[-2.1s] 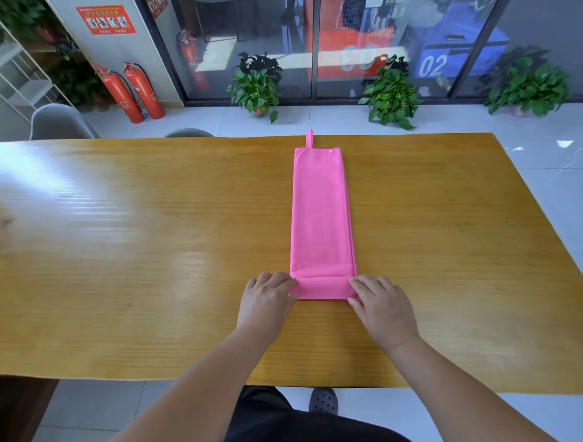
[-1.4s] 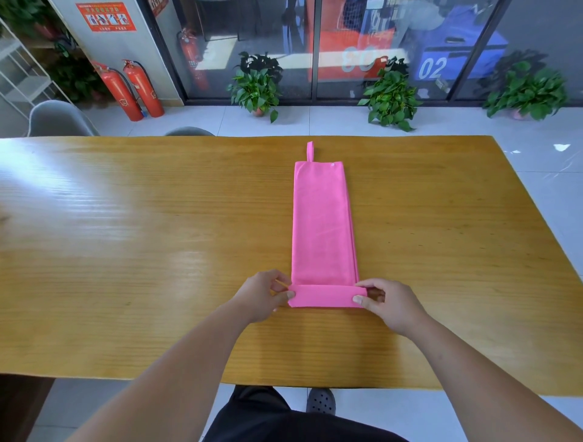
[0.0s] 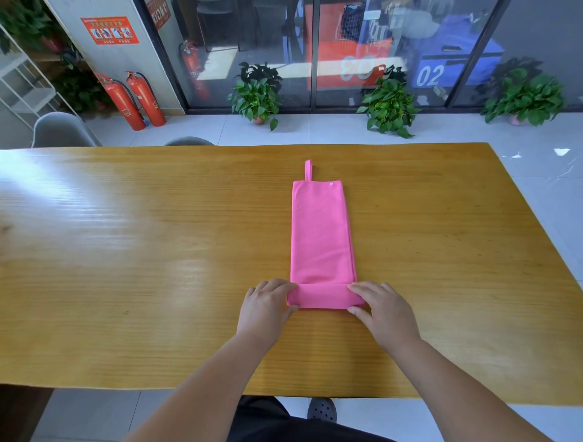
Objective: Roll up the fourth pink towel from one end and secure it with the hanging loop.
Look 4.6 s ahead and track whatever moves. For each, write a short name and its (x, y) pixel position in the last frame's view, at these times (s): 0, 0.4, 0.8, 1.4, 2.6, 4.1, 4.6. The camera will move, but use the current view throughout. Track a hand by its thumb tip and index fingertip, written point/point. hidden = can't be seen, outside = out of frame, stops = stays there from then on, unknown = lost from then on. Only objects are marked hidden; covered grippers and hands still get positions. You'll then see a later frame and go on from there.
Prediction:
pink towel with hanging loop: (322, 245) (322, 254) (321, 253) (322, 255) (321, 262) (324, 279) (324, 292)
left hand: (296, 306)/(295, 285) (296, 296)/(293, 286) (294, 308)/(293, 286) (292, 289)/(295, 285) (295, 300)/(291, 279) (294, 290)/(292, 289) (298, 295)/(291, 282)
right hand: (350, 307)/(351, 286) (349, 296)/(350, 288) (352, 304)/(353, 286) (351, 289)/(352, 289) (347, 303)/(348, 281) (346, 294)/(347, 296) (341, 300)/(342, 286)

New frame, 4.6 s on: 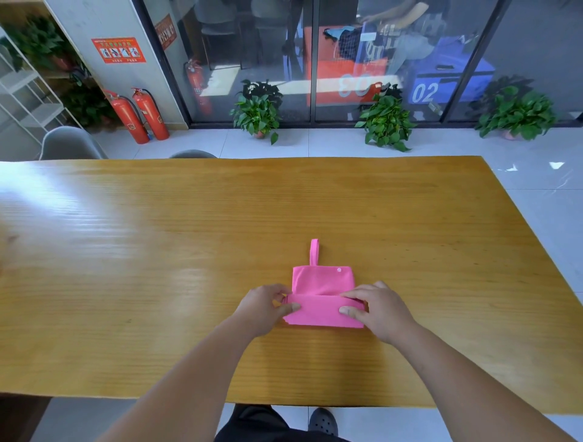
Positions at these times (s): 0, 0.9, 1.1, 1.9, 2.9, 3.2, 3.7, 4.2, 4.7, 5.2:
pink towel with hanging loop: (323, 300) (322, 307) (317, 303) (301, 303) (294, 307) (285, 295) (259, 288) (187, 291) (58, 358) outside
left hand: (298, 303)/(291, 290) (299, 302)/(287, 291) (296, 290)/(284, 279) (306, 292)/(291, 293) (310, 300)/(288, 297) (300, 286)/(281, 280) (272, 297)/(264, 257) (185, 320)/(186, 265) (87, 342)/(88, 314) outside
right hand: (340, 308)/(342, 294) (341, 301)/(343, 290) (348, 309)/(337, 297) (309, 316)/(313, 309) (323, 296)/(319, 283) (328, 279)/(312, 274) (324, 236)/(304, 226) (204, 240)/(172, 242) (81, 317)/(51, 310) outside

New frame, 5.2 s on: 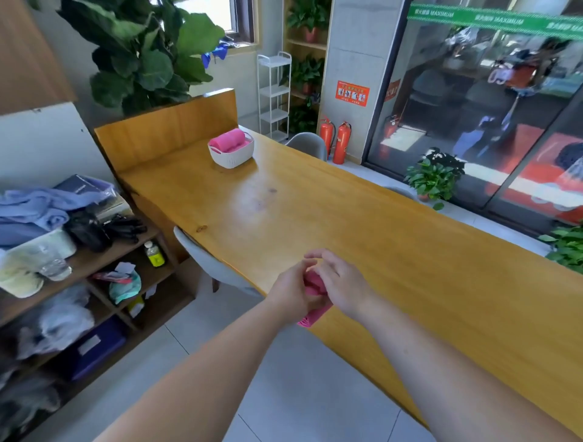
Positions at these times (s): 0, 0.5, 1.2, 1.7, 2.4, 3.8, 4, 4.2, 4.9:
pink towel with hanging loop: (315, 296) (262, 259) (207, 225) (198, 177) (223, 151) (234, 156) (235, 160) (234, 154) (235, 160)
rolled pink towel: (227, 139) (227, 139) (227, 139) (227, 139) (227, 139) (229, 154) stops
left hand: (331, 296)/(318, 263) (261, 259)/(252, 250) (201, 216)/(196, 214) (197, 169)/(190, 158) (212, 152)/(214, 145) (228, 152)/(232, 143) (222, 148)/(226, 142) (225, 147)/(228, 141) (226, 153)/(233, 144)
right hand: (320, 265)/(305, 260) (298, 266)/(294, 255) (207, 235)/(218, 203) (196, 181)/(210, 162) (219, 154)/(236, 141) (228, 159)/(245, 151) (232, 164)/(247, 154) (230, 157)/(248, 148) (230, 161)/(249, 156)

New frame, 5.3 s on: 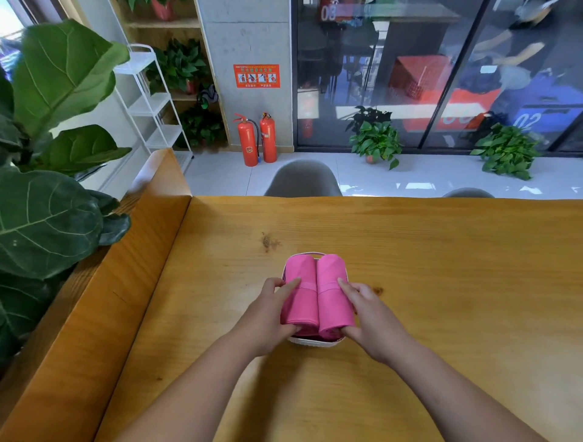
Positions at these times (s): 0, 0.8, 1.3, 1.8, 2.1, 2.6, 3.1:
pink towel with hanging loop: (334, 294) (329, 294) (326, 294) (328, 293) (325, 290) (329, 288) (308, 275)
rolled pink towel: (301, 292) (298, 291) (299, 291) (302, 290) (301, 289) (301, 289) (281, 277)
left hand: (297, 327)/(297, 277) (304, 315)/(298, 275) (307, 271)/(306, 251) (307, 268)/(301, 247) (308, 282)/(291, 256) (312, 299)/(290, 266) (291, 291)/(270, 259)
right hand: (336, 326)/(341, 276) (325, 314)/(335, 286) (322, 269)/(324, 250) (320, 264)/(321, 244) (320, 282)/(331, 253) (326, 299)/(339, 266) (304, 295)/(321, 262)

